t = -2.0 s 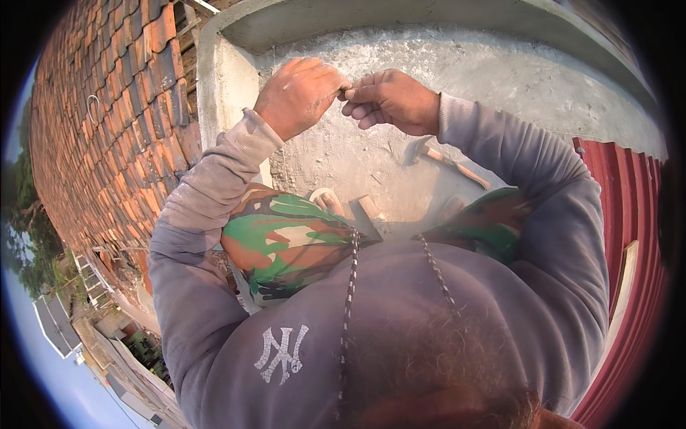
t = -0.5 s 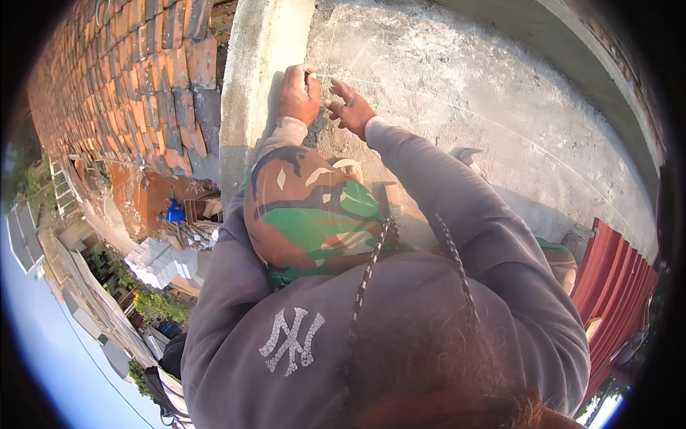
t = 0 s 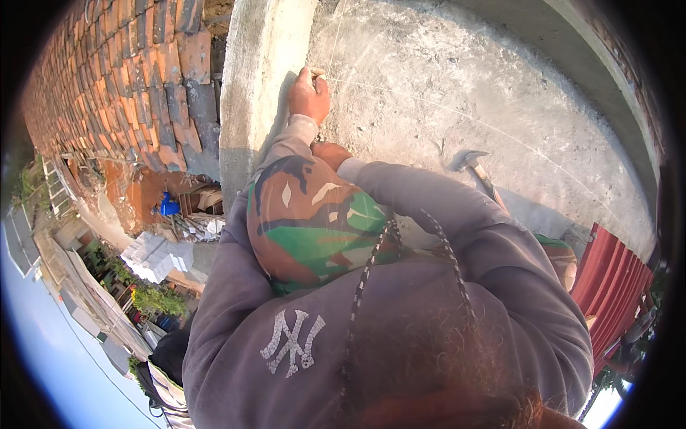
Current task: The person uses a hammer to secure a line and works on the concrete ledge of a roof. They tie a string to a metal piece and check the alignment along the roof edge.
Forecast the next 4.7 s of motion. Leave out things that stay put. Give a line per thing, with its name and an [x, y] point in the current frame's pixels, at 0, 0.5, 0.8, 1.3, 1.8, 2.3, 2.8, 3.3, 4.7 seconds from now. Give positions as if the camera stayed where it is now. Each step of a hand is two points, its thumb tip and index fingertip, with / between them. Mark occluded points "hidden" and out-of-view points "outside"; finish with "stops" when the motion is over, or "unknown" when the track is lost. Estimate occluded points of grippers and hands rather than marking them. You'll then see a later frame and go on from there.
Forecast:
metal nail: [319, 74] hidden hidden hidden [321, 60] [350, 77] [336, 87] [333, 90] hidden
thin white string: [456, 110] [456, 107] [446, 109] [451, 112] [497, 125] [531, 169] [529, 171] [541, 177] [454, 116]
left hand: [320, 81]/[321, 75] [314, 82]/[310, 75] [314, 81]/[308, 75] [314, 82]/[307, 77] [318, 72]/[318, 62] [322, 77]/[324, 68] [313, 80]/[315, 71] [318, 80]/[318, 68] [307, 83]/[298, 83]
right hand: [308, 164]/[310, 158] [346, 170]/[345, 161] [440, 167]/[442, 160] [472, 161]/[476, 158] [345, 63]/[348, 60] [341, 61]/[337, 67] [323, 72]/[321, 81] [318, 73]/[315, 80] [486, 192]/[494, 181]

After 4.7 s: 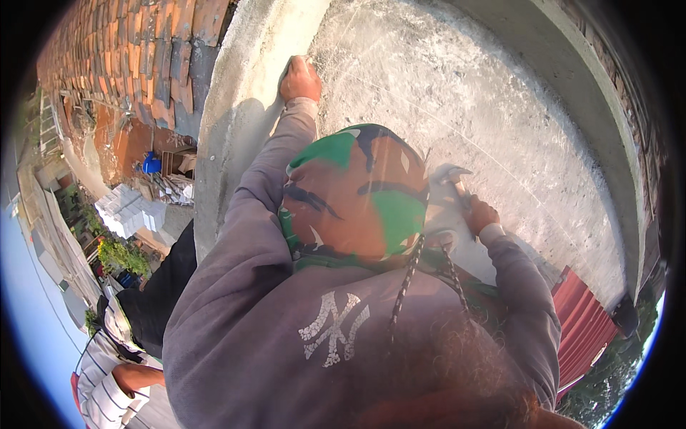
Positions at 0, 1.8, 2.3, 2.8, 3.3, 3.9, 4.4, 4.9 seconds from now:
claw hammer: [462, 193] [425, 161] [358, 122] [331, 107] [317, 107] [314, 105] [317, 103] [318, 101]
thin white string: [450, 129] [460, 166] hidden hidden hidden hidden hidden hidden
left hand: [311, 63]/[302, 61] [306, 82]/[303, 79] [305, 90]/[298, 90] stops
right hand: [465, 212]/[475, 203] [432, 196]/[436, 183] [391, 159]/[395, 140] [368, 139]/[376, 135] [349, 137]/[360, 135] [347, 132]/[358, 131] stops

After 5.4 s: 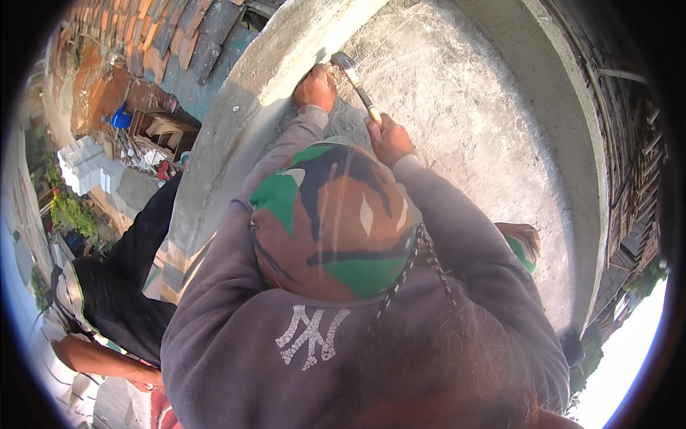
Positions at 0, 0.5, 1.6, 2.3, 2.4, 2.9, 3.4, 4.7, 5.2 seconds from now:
claw hammer: [358, 86] [353, 88] [357, 90] [484, 119] stops
left hand: [329, 70]/[323, 69] [328, 70]/[321, 70] [330, 70]/[324, 69] [325, 72]/[322, 65] [324, 72]/[323, 65] [317, 65]/[324, 70] stops
right hand: [368, 120]/[377, 127] [367, 122]/[375, 127] [369, 122]/[378, 126] [413, 139]/[415, 135] [412, 137]/[413, 134] [408, 134]/[407, 132] stops

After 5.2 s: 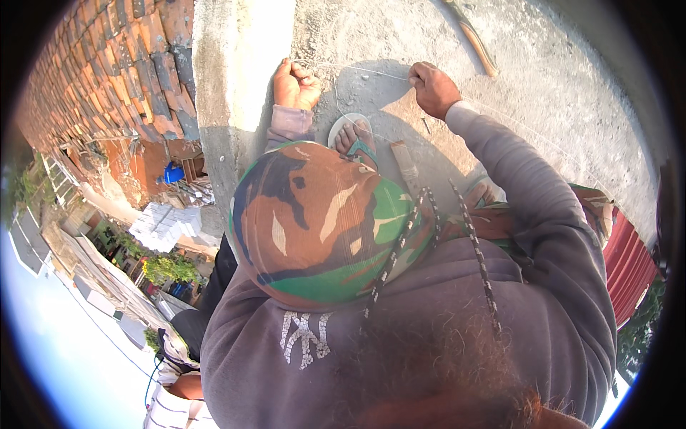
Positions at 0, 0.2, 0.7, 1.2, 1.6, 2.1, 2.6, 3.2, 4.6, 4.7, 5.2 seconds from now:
thin white string: [397, 77] [397, 78] [397, 76] [397, 77] [397, 75] [398, 74] [393, 73] [482, 104] [328, 150] [329, 151] [367, 167]
small wooden-handled brush: [406, 165] [406, 165] [406, 165] [406, 165] [406, 165] [406, 165] [406, 165] [406, 165] [393, 215] [396, 221] [428, 179]
left hand: [285, 60]/[290, 64] [287, 60]/[289, 65] [298, 62]/[297, 64] [297, 59]/[297, 68] [296, 59]/[295, 68] [299, 59]/[297, 66] [302, 74]/[302, 76] [306, 132]/[304, 130] [351, 171]/[360, 161] [341, 161]/[349, 151] [332, 157]/[332, 146]
right hand: [416, 79]/[415, 78] [415, 81]/[415, 79] [416, 78]/[416, 77] [417, 78]/[416, 77] [418, 77]/[416, 76] [420, 77]/[419, 76] [409, 80]/[412, 76] [393, 119]/[401, 102] [392, 225]/[380, 196] [397, 230]/[385, 200] [425, 151]/[423, 124]

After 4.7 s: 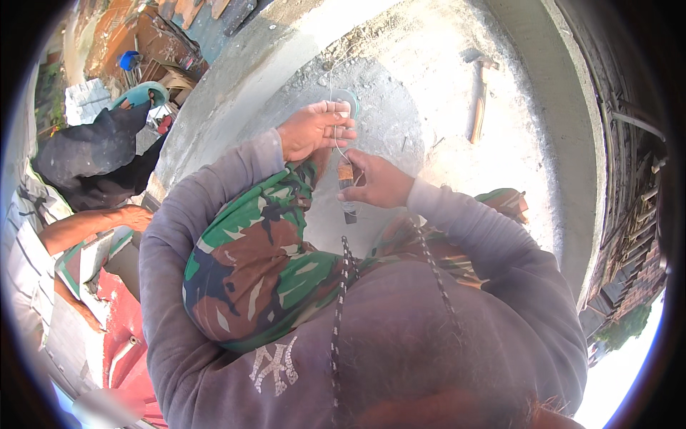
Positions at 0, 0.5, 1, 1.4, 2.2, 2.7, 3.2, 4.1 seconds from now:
thin white string: [332, 102] [348, 137] hidden hidden hidden hidden hidden hidden
small wooden-handled brush: [347, 190] [383, 182] stops
left hand: [343, 111]/[347, 113] [330, 108]/[330, 104] [338, 111]/[341, 113] [206, 369]/[221, 317] [285, 406]/[264, 371] outside/[289, 423] unknown
right hand: [346, 196]/[348, 168] [395, 158]/[405, 141] [510, 251]/[512, 235] [493, 395]/[463, 379] [484, 371]/[480, 355] outside/[509, 425] unknown

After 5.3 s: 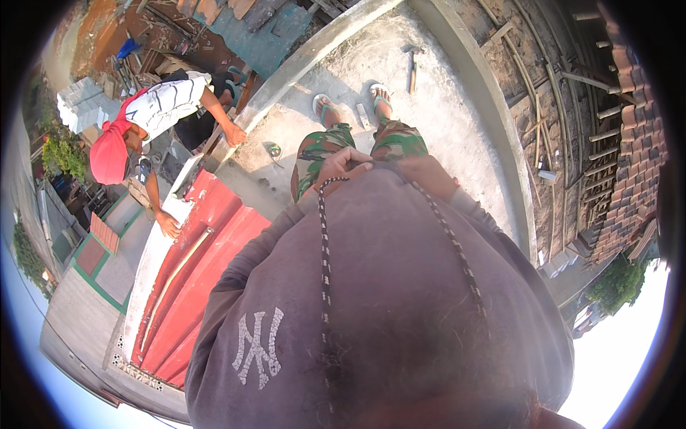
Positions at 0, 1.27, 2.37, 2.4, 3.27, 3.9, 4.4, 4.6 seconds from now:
blue lighter: hidden hidden [432, 104] [426, 95] [384, 57] [349, 39] hidden hidden
left hand: [370, 165]/[367, 161] [385, 150]/[381, 156] [358, 114]/[354, 115] [356, 104]/[352, 104] [347, 51]/[344, 52] [342, 44]/[344, 45] [334, 46]/[339, 48] [334, 46]/[339, 47]
right hand: [399, 173]/[392, 171] [427, 152]/[425, 157] [438, 91]/[439, 93] [429, 82]/[430, 85] [381, 55]/[379, 57] [349, 40]/[346, 45] [336, 44]/[337, 46] [336, 47]/[337, 46]

